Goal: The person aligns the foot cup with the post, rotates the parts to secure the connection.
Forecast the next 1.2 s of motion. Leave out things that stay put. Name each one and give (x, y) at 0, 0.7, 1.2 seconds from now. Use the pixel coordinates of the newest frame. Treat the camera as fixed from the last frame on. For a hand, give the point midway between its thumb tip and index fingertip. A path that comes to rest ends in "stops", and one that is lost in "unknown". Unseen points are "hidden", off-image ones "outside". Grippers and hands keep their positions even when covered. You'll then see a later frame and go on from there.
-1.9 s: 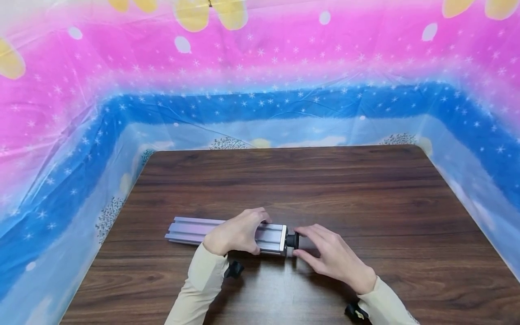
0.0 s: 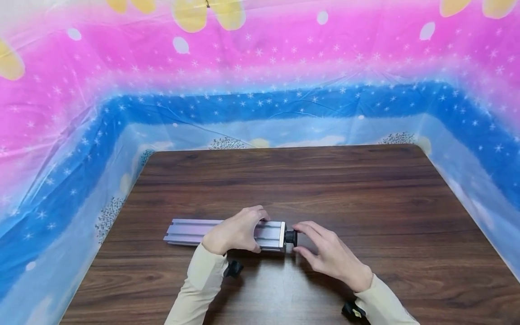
silver aluminum extrusion post: (225, 234) (228, 233) (242, 225)
black threaded foot cup: (291, 237) (293, 233) (306, 224)
left hand: (259, 232) (262, 230) (278, 221)
right hand: (288, 235) (289, 230) (302, 222)

